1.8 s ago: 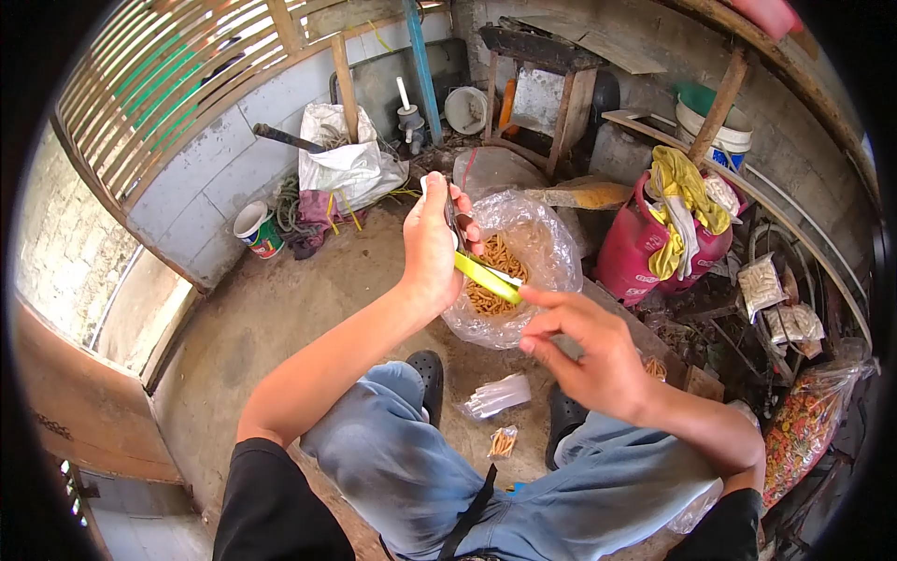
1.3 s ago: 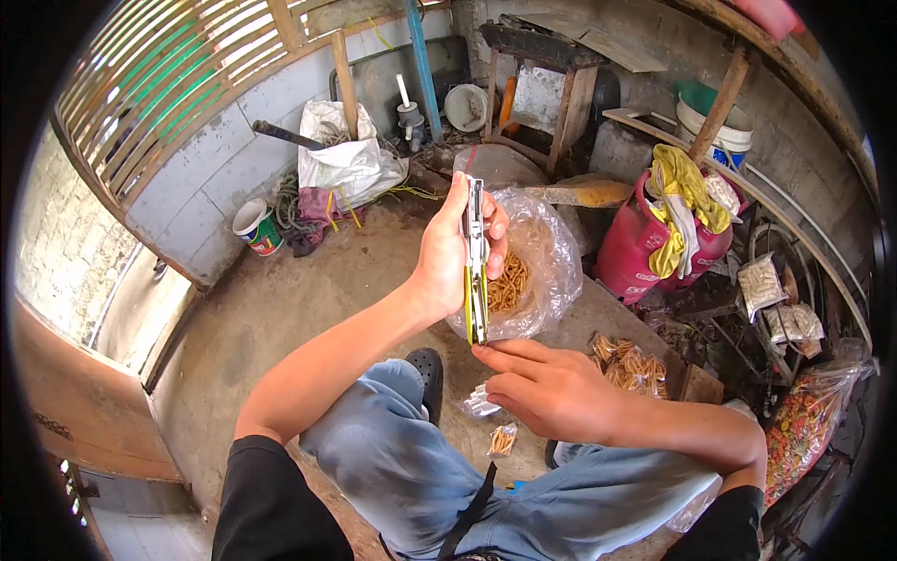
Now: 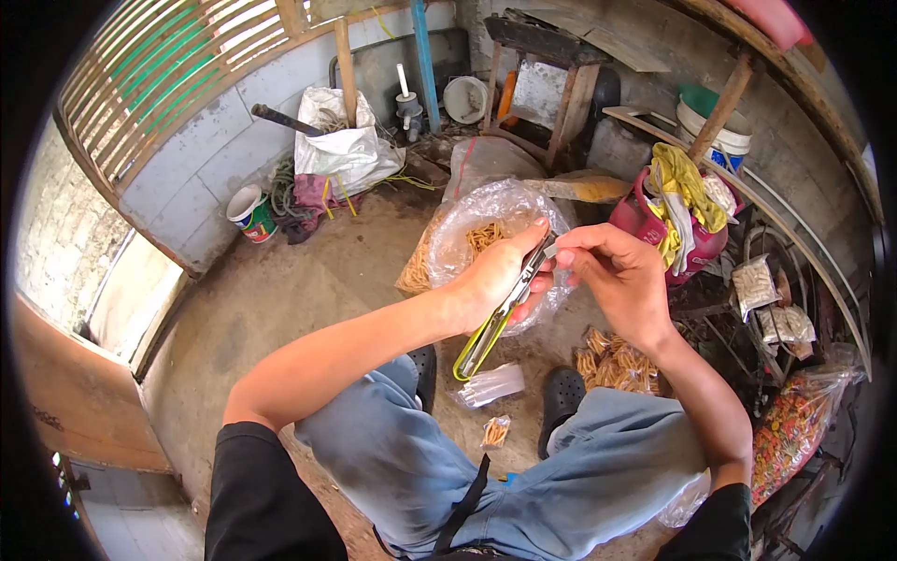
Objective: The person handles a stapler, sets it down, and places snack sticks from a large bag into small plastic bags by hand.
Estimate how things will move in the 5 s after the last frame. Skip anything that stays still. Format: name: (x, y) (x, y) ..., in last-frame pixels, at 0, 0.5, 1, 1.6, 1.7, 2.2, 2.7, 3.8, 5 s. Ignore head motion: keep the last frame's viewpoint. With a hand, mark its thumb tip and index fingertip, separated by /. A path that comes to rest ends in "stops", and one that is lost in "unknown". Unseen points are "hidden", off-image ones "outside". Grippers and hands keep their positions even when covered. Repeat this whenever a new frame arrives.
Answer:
yellow-green stapler: (502, 311) (495, 319) (497, 314) (502, 285) (501, 285) (511, 286) (517, 285) (547, 300) (590, 263)
left hand: (540, 216)/(549, 266) (549, 229)/(545, 279) (544, 222)/(547, 274) (503, 191)/(518, 237) (500, 189)/(517, 236) (505, 188)/(518, 242) (513, 191)/(524, 244) (539, 265)/(545, 282) (585, 282)/(574, 246)
right hand: (566, 257)/(561, 243) (564, 274)/(556, 264) (573, 260)/(569, 245) (520, 365)/(495, 351) (520, 363)/(497, 349) (537, 338)/(537, 307) (534, 336)/(537, 302) (535, 341)/(543, 262) (574, 274)/(586, 214)

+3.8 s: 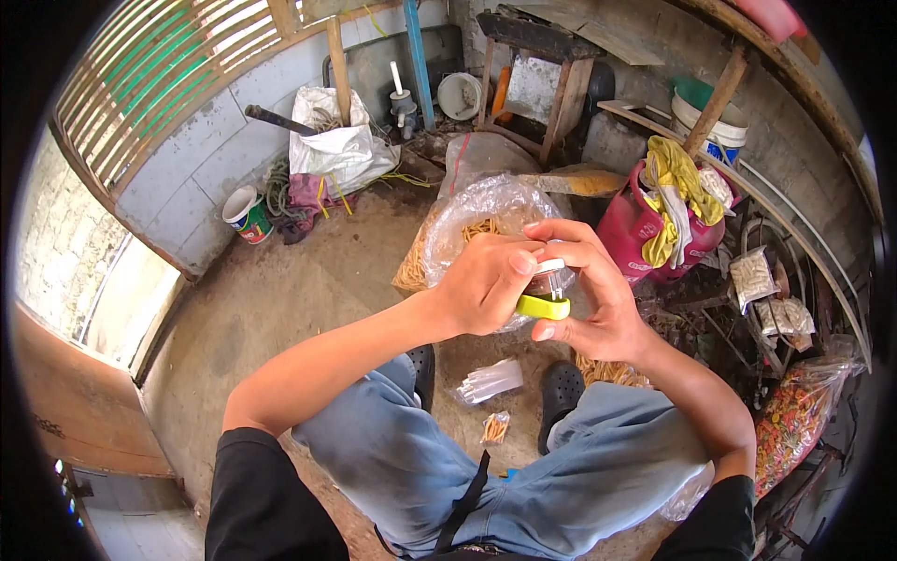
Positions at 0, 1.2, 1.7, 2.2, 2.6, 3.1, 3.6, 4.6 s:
yellow-green stapler: (542, 295) (593, 259) (574, 296) (520, 392) (519, 407) (516, 415) (556, 359) (560, 362)
small filled snack packet: (495, 428) (495, 428) (495, 428) (495, 428) (500, 418) (502, 421) (533, 368) hidden
left hand: (533, 259)/(540, 277) (580, 275)/(569, 239) (509, 294)/(495, 285) (488, 411)/(478, 412) (498, 418)/(493, 410) (497, 414)/(495, 412) (501, 374)/(496, 371) (491, 365)/(488, 363)
right hand: (531, 336)/(537, 256) (569, 268)/(580, 207) (561, 291)/(571, 285) (512, 398)/(526, 386) (511, 413)/(522, 399) (504, 419)/(505, 414) (538, 361)/(539, 363) (552, 361)/(561, 357)

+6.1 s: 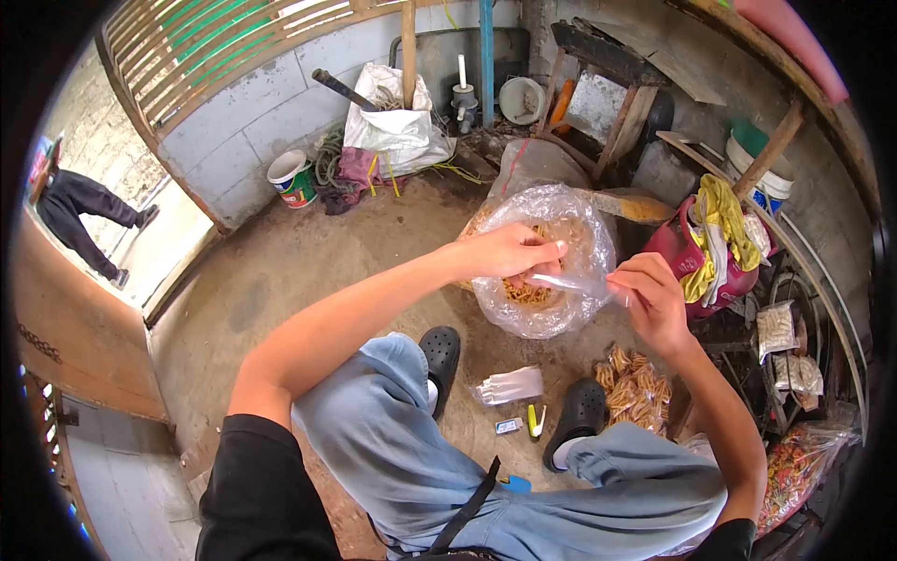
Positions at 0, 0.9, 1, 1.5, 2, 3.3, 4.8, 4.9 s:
small clear plastic bag: (575, 283) (599, 247) (601, 250) (617, 233) (606, 208) (558, 194) (532, 202) (533, 201)
left hand: (564, 248)/(551, 277) (576, 248)/(567, 259) (581, 242)/(576, 248) (604, 246)/(604, 210) (599, 206)/(597, 199) (542, 211)/(547, 184) (547, 214)/(540, 198) (549, 214)/(540, 197)
right hand: (615, 291)/(615, 278) (618, 241)/(613, 258) (621, 233)/(618, 261) (636, 204)/(627, 250) (666, 203)/(658, 195) (593, 180)/(575, 185) (525, 282)/(526, 274) (528, 279)/(530, 272)

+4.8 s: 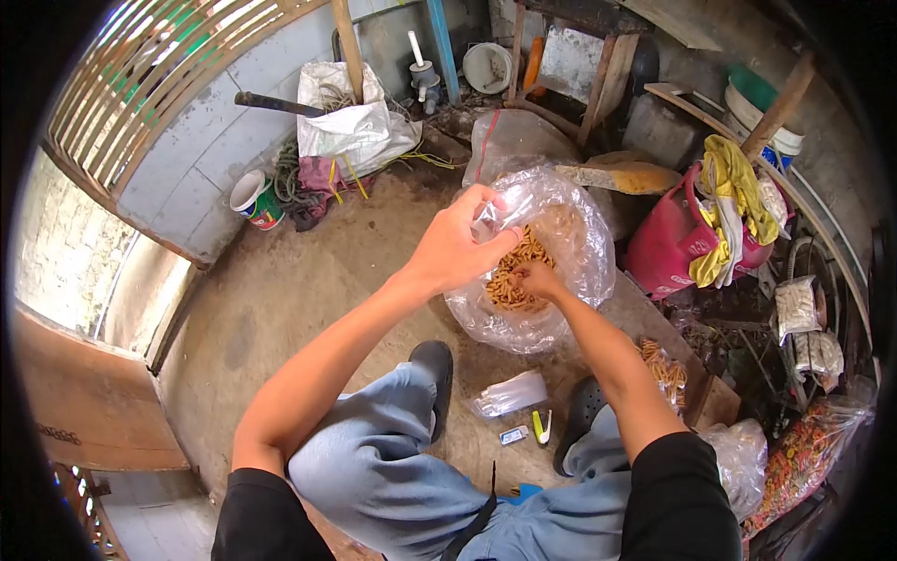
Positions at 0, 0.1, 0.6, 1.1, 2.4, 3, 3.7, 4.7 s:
small clear plastic bag: (491, 220) (491, 219) (513, 224) (553, 265) (572, 250) (568, 215) (565, 233) (559, 220)
small bunch of snack sticks: hidden hidden (556, 199) (634, 224) (573, 278) (556, 235) (563, 259) (564, 246)
left hand: (513, 235)/(501, 211) (515, 235)/(501, 211) (514, 227)/(512, 214) (532, 229)/(561, 257) (540, 224)/(560, 237) (499, 187)/(516, 192) (527, 224)/(536, 209) (498, 197)/(525, 204)
right hand: (513, 282)/(513, 271) (516, 278)/(518, 268) (543, 210)/(542, 189) (641, 244)/(652, 166) (625, 264)/(618, 239) (617, 264)/(604, 245) (598, 261)/(598, 241) (605, 249)/(606, 216)

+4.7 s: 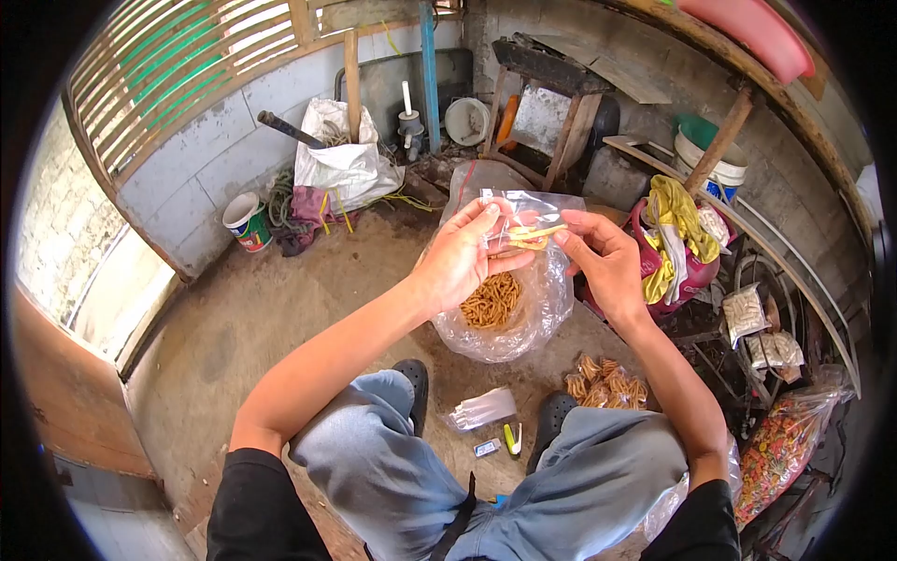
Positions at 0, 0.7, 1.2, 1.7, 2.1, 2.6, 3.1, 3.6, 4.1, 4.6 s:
small clear plastic bag: (530, 219) (529, 219) (524, 230) (489, 226) (479, 221) (491, 214) stops
small bunch of snack sticks: (533, 236) (513, 237) (508, 244) (476, 245) (468, 239) (481, 231) stops
left hand: (492, 203)/(508, 208) (495, 208)/(509, 207) (500, 221)/(512, 226) (462, 218)/(474, 225) (456, 215)/(463, 224) (470, 208)/(475, 217) (477, 206)/(481, 216) stops
right hand: (560, 236)/(560, 219) (550, 246)/(548, 241) (550, 252)/(542, 239) (515, 260)/(515, 261) (495, 307)/(488, 301) (462, 294)/(466, 285) (466, 302)/(466, 302) (466, 270)/(463, 263) (488, 280)/(491, 278) (490, 279)/(488, 274)

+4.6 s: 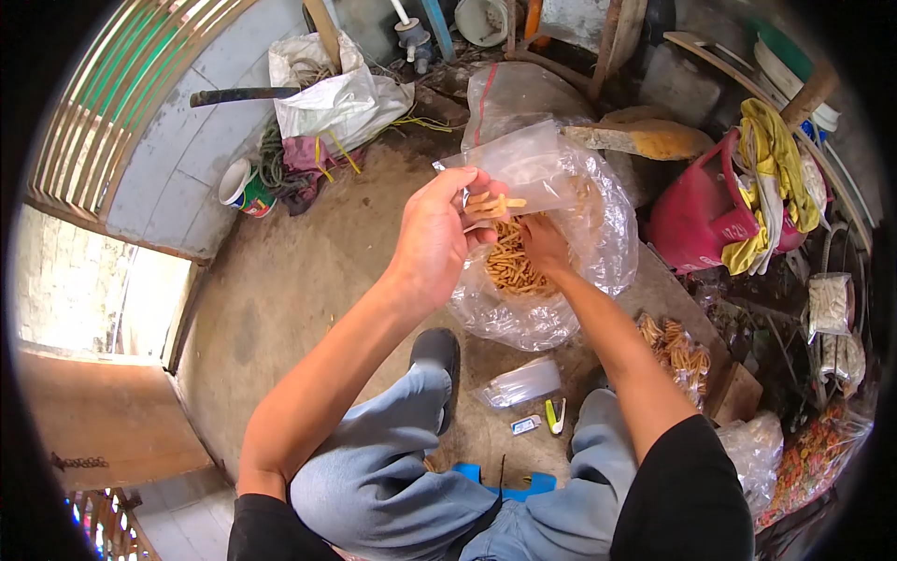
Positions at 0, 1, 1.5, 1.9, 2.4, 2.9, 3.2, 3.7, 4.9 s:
small clear plastic bag: (507, 170) (483, 173) (487, 168) (489, 173) (500, 218) (495, 279) (515, 289) (577, 364) (607, 410)
small bunch of snack sticks: (493, 205) (469, 216) (471, 209) (473, 210) (463, 259) (449, 320) (461, 330) (521, 379) (532, 443)
small bunch of curved snack sticks: hidden hidden hidden hidden hidden (725, 322) (703, 344) (616, 363) (589, 416)
left hand: (468, 168)/(479, 180) (437, 175)/(455, 186) (441, 167)/(460, 179) (444, 172)/(462, 181) (396, 190)/(453, 215) (377, 245)/(429, 264) (377, 248)/(438, 267) (489, 315)/(541, 310) (534, 395)/(590, 392)
right hand: (526, 229)/(524, 221) (534, 237)/(532, 235) (527, 249)/(527, 246) (525, 251)/(522, 245) (620, 208)/(606, 194) (759, 407)/(760, 334) (747, 414)/(739, 349) (681, 415)/(682, 372) (678, 418)/(657, 402)

